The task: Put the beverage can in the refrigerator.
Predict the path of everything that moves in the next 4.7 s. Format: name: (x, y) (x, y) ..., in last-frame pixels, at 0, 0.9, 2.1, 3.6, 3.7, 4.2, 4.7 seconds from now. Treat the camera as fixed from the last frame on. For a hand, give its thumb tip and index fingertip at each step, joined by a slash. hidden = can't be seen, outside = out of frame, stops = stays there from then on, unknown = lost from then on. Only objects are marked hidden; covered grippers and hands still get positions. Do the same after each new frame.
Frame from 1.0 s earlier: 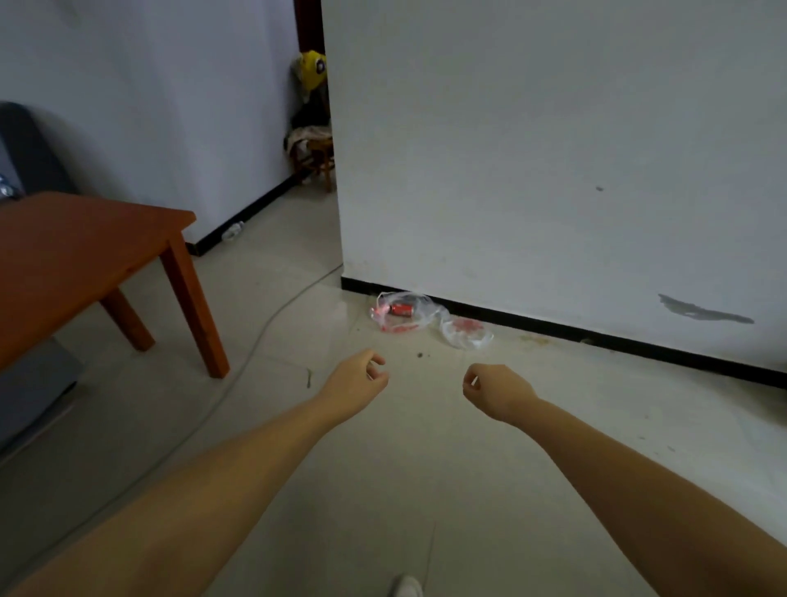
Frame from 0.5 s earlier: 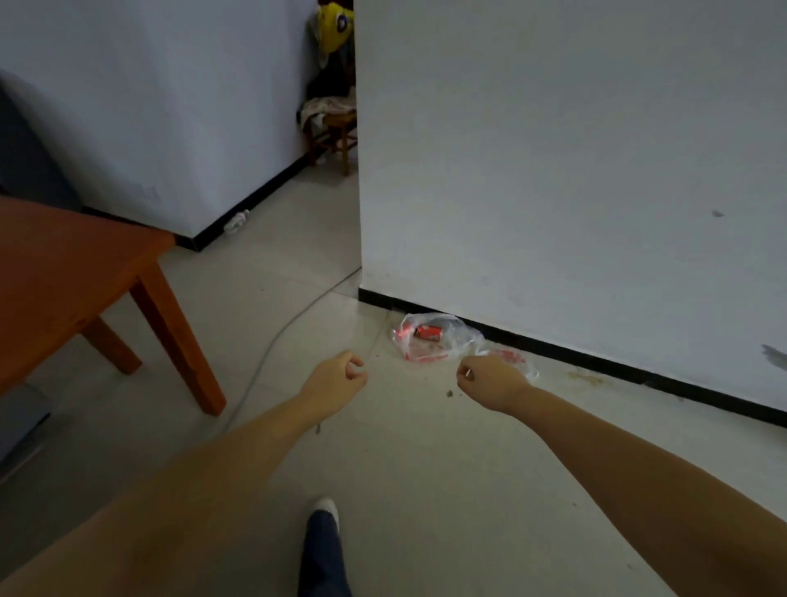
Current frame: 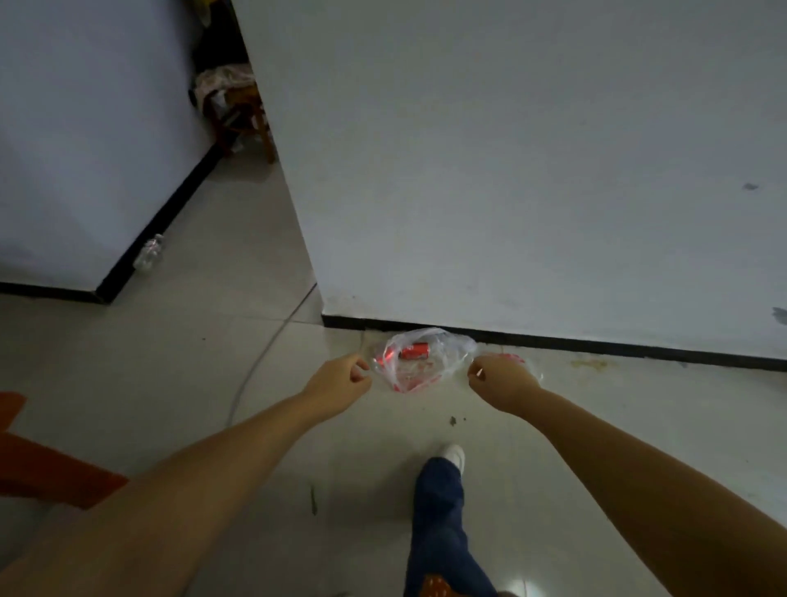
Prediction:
red cola can: (387, 356) hidden (395, 350) (523, 278) (575, 318) outside hidden
red cola can: (414, 351) hidden (410, 346) (556, 305) (609, 362) hidden hidden
left hand: (368, 378)/(365, 371) (405, 365)/(407, 365) (400, 355)/(397, 351) (533, 288)/(546, 264) (583, 334)/(607, 308) unknown
right hand: (472, 374)/(472, 378) (409, 343)/(407, 346) (411, 352)/(411, 344) (540, 304)/(579, 300) (592, 358)/(641, 362) unknown

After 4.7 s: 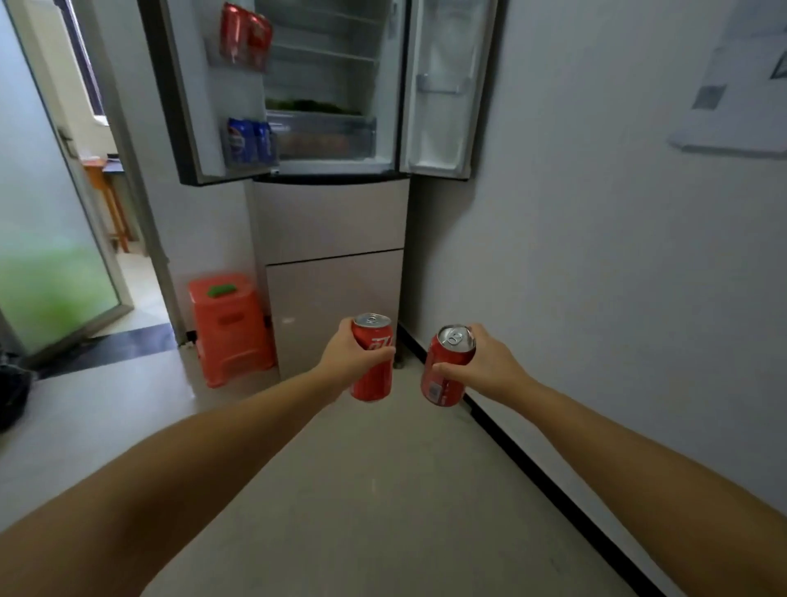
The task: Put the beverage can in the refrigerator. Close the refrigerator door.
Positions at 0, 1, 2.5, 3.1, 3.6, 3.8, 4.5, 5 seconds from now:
red cola can: (371, 357) (416, 104) (431, 70) stops
red cola can: (448, 366) (461, 102) (452, 68) hidden hidden hidden hidden hidden
left refrigerator door with paper sheets: (211, 80) (211, 80) hidden (208, 31) (215, 30) (229, 35) (307, 64) (290, 62)
left hand: (395, 350)/(368, 322) (430, 97)/(417, 82) (413, 80)/(406, 69) (269, 131)/(264, 125) (256, 153)/(258, 141) (262, 152)/(273, 144) (339, 130)/(346, 122) (336, 124)/(343, 111)
right hand: (435, 368)/(451, 337) (452, 94)/(461, 79) (444, 74)/(444, 64) (297, 123)/(287, 122) (268, 144)/(261, 140) (298, 148)/(290, 144) (338, 139)/(343, 119) (330, 141)/(331, 129)

